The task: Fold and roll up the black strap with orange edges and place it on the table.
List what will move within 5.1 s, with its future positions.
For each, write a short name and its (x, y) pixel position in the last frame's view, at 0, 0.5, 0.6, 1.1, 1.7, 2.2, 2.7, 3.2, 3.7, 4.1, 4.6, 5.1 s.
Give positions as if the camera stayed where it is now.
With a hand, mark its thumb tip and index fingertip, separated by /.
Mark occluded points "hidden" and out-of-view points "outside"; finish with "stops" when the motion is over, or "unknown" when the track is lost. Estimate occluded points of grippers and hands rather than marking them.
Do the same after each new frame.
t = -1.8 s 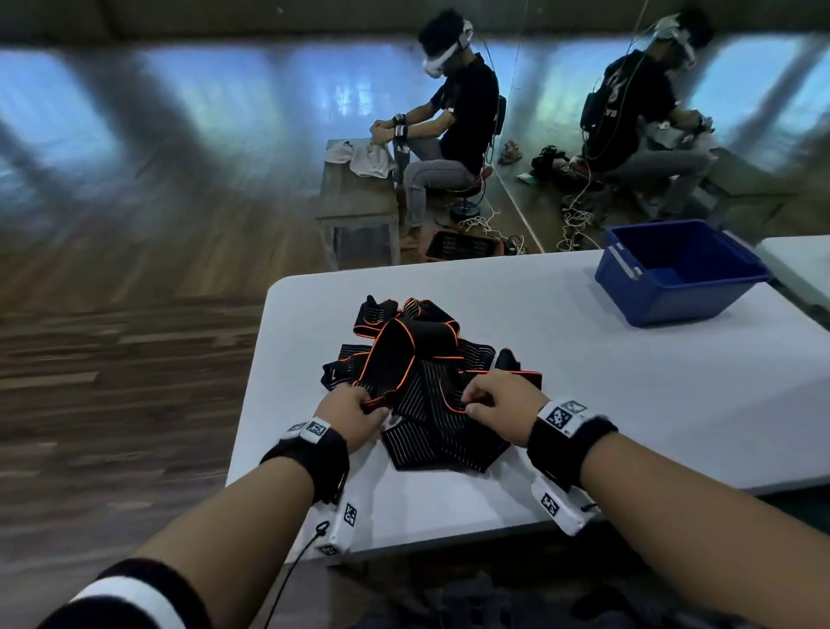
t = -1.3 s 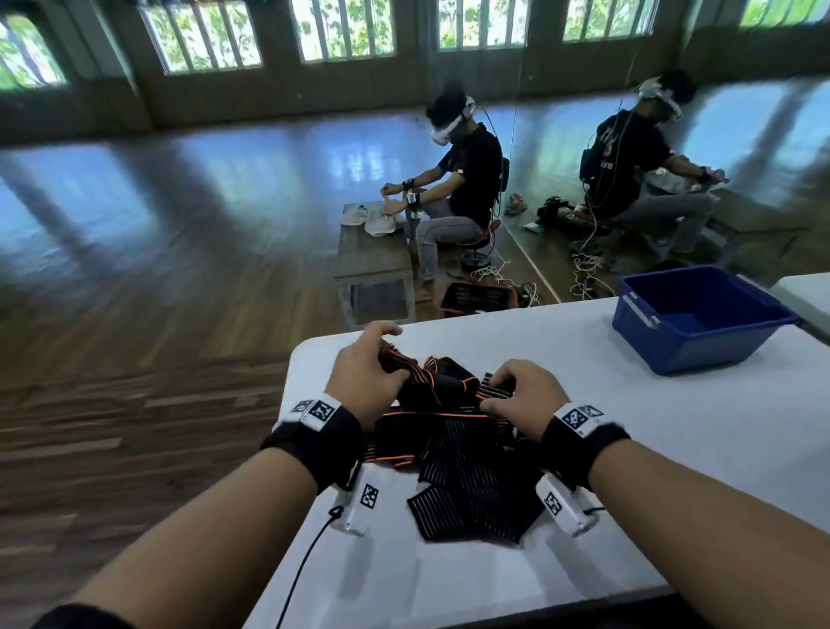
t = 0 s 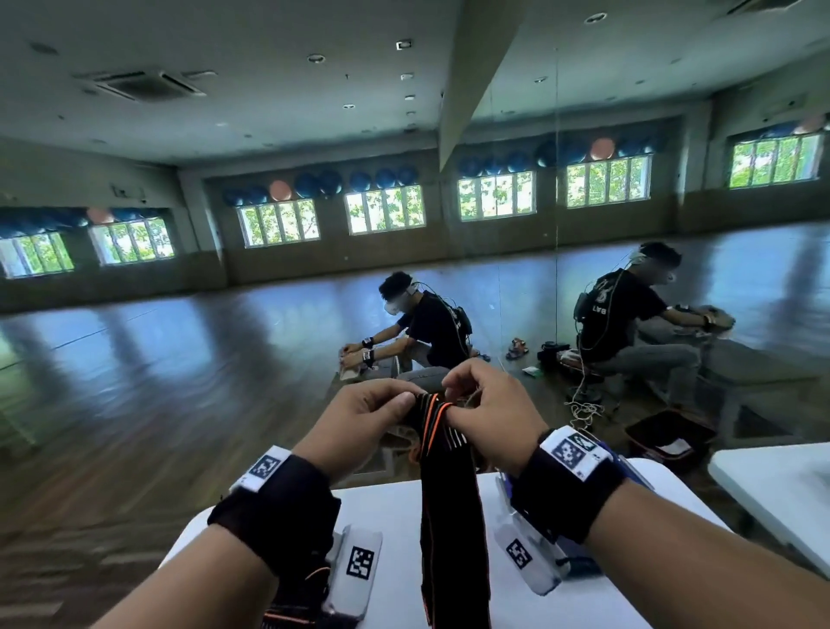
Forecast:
black strap with orange edges: (453, 519) (482, 497) (477, 485) (432, 460) (444, 478) (452, 579) (449, 609) (442, 600) (447, 596) (447, 600) (450, 600) (447, 589)
left hand: (408, 399)/(425, 401) (454, 416)/(437, 385) (442, 401)/(428, 395) (405, 389)/(401, 389) (422, 448)/(424, 408) (426, 520)/(435, 492) (427, 549)/(422, 519) outside outside outside outside outside
right hand: (443, 408)/(446, 393) (468, 382)/(480, 385) (462, 382)/(476, 380) (446, 409)/(452, 400) (452, 482)/(447, 458) outside/(458, 609) outside outside outside outside outside outside

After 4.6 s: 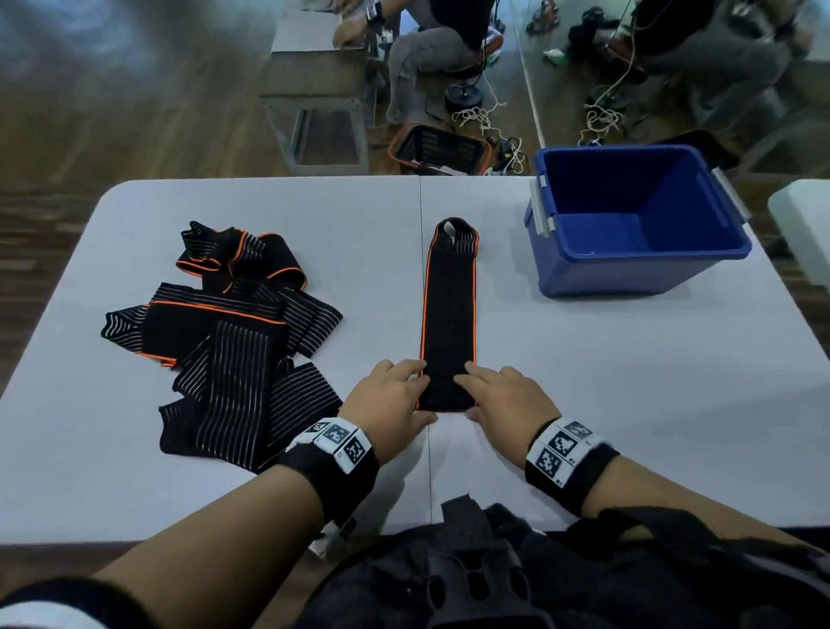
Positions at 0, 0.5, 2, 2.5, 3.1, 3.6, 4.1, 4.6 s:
black strap with orange edges: (450, 315) (448, 305) (455, 318) (455, 335) (453, 338) (455, 353) (469, 358) (632, 357)
left hand: (436, 412)/(428, 381) (428, 365)/(411, 386) (435, 343)/(427, 362) (438, 353)/(422, 328) (434, 369)/(433, 328) (436, 351)/(428, 336) (447, 349)/(441, 343) (607, 368)/(585, 336)
right hand: (468, 406)/(454, 371) (471, 358)/(478, 375) (467, 346)/(487, 368) (467, 351)/(482, 335) (469, 373)/(472, 332) (474, 350)/(489, 341) (482, 353)/(495, 352) (643, 370)/(650, 353)

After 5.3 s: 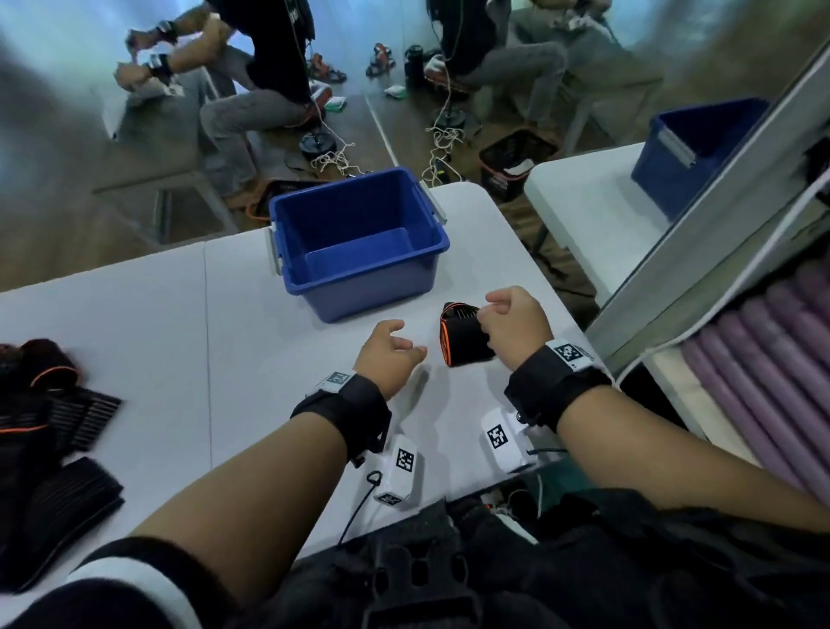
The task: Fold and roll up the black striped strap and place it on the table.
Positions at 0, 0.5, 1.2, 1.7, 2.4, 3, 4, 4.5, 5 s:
black striped strap: (45, 512) (45, 512) (45, 512) (51, 514) (45, 535) (25, 501) (8, 419) outside (5, 309)
left hand: (425, 347)/(403, 325) (149, 495)/(127, 489) outside outside outside outside outside outside outside
right hand: (486, 312)/(484, 298) (206, 438)/(205, 426) (56, 505)/(55, 496) outside outside outside outside outside outside

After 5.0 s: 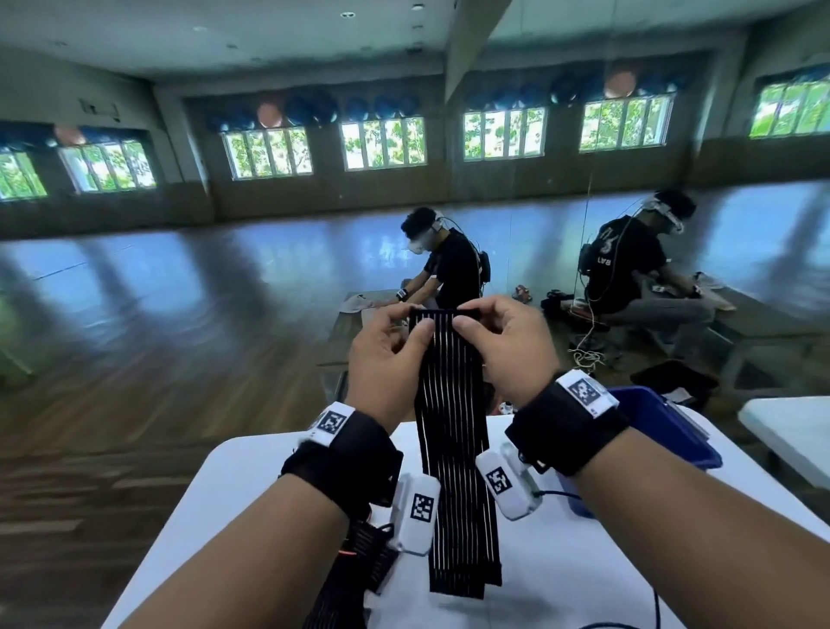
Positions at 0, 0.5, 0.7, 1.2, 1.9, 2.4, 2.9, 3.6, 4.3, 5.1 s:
black striped strap: (455, 447) (487, 418) (493, 423) (517, 431) (498, 560) (499, 568) (496, 574) (500, 574) (503, 584) (507, 587)
left hand: (429, 323)/(420, 307) (454, 319)/(436, 314) (457, 328)/(456, 324) (487, 365)/(484, 327) (452, 440)/(451, 413) (460, 462)/(466, 438) (467, 533)/(466, 525) outside outside outside
right hand: (457, 319)/(457, 312) (490, 317)/(502, 321) (492, 341)/(499, 326) (515, 388)/(524, 372) outside/(521, 601) outside outside outside outside outside

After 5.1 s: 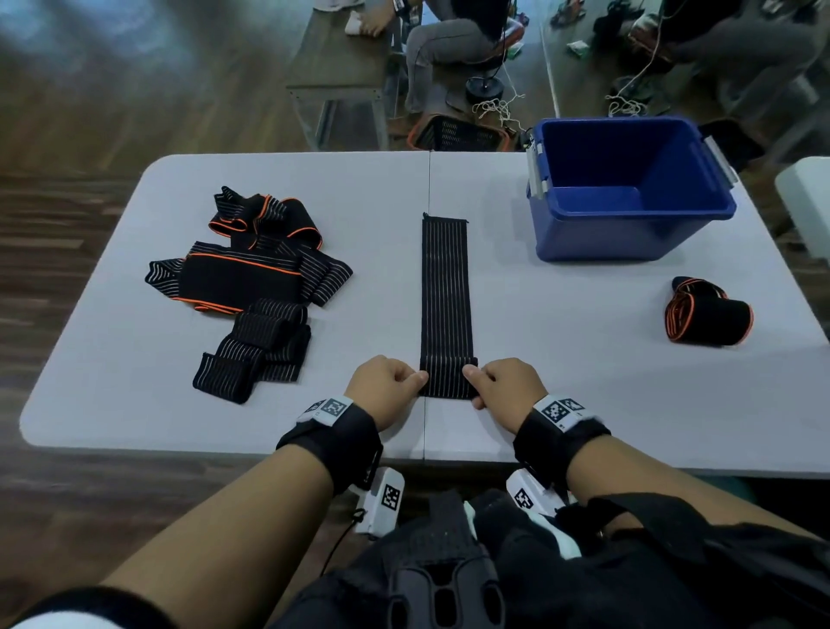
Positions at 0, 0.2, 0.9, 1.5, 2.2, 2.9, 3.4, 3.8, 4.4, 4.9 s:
black striped strap: (446, 311) (447, 314) (448, 319) (455, 324) (457, 331) (451, 340) (449, 343) (445, 355) (444, 359) (429, 363)
left hand: (422, 370)/(413, 394) (425, 372)/(412, 398) (442, 393)/(431, 353) (434, 369)/(425, 390) (437, 379)/(432, 354) (434, 361)/(420, 393) (430, 369)/(421, 349) (442, 415)/(431, 357) (431, 362)/(409, 398) (422, 380)/(401, 347)
right hand: (469, 362)/(483, 399) (469, 362)/(483, 398) (464, 382)/(471, 358) (480, 379)/(490, 404) (468, 388)/(479, 353) (484, 365)/(489, 394) (483, 371)/(478, 343) (474, 400)/(470, 355) (462, 358)/(485, 376) (447, 370)/(458, 328)

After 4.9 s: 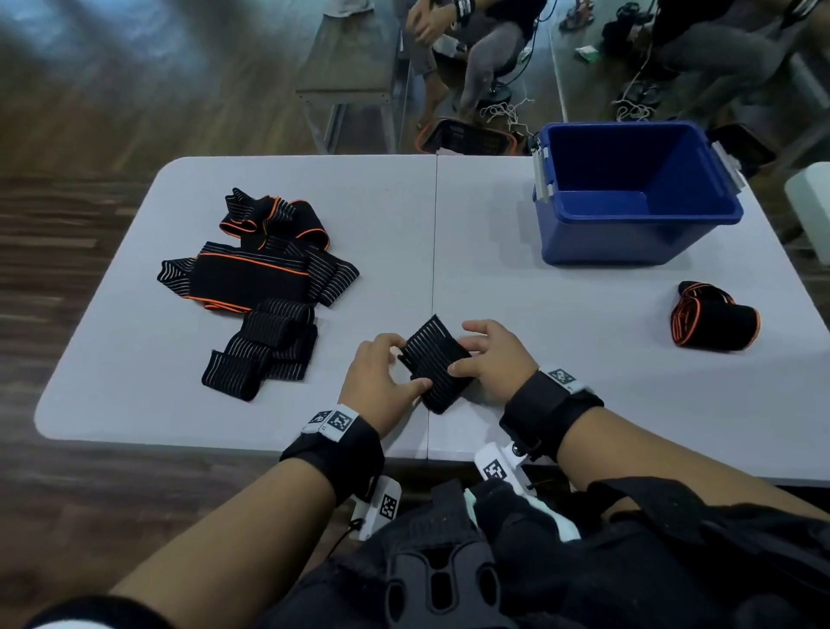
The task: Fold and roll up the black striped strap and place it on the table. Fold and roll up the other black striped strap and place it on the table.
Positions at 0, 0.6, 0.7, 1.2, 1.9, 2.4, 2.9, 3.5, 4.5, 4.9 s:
black striped strap: (434, 364) (452, 367) (456, 361) (480, 376) (600, 314) (611, 299) (618, 306) (618, 306) hidden hidden
black striped strap: (265, 345) (265, 345) (265, 345) (265, 345) (265, 345) (265, 345) (265, 345) (266, 347) (225, 259) (228, 144)
left hand: (427, 381)/(406, 348) (447, 390)/(451, 353) (456, 381)/(457, 344) (480, 377)/(465, 346) (617, 329)/(623, 316) (552, 325)/(543, 311) (291, 364)/(285, 355) (234, 384)/(228, 358) (158, 172)/(150, 169) outside
right hand: (452, 371)/(463, 330) (474, 378)/(477, 314) (485, 378)/(473, 325) (515, 384)/(516, 368) (648, 340)/(651, 312) (615, 315)/(616, 298) (394, 335)/(387, 324) (291, 338)/(285, 323) (230, 143)/(220, 137) outside

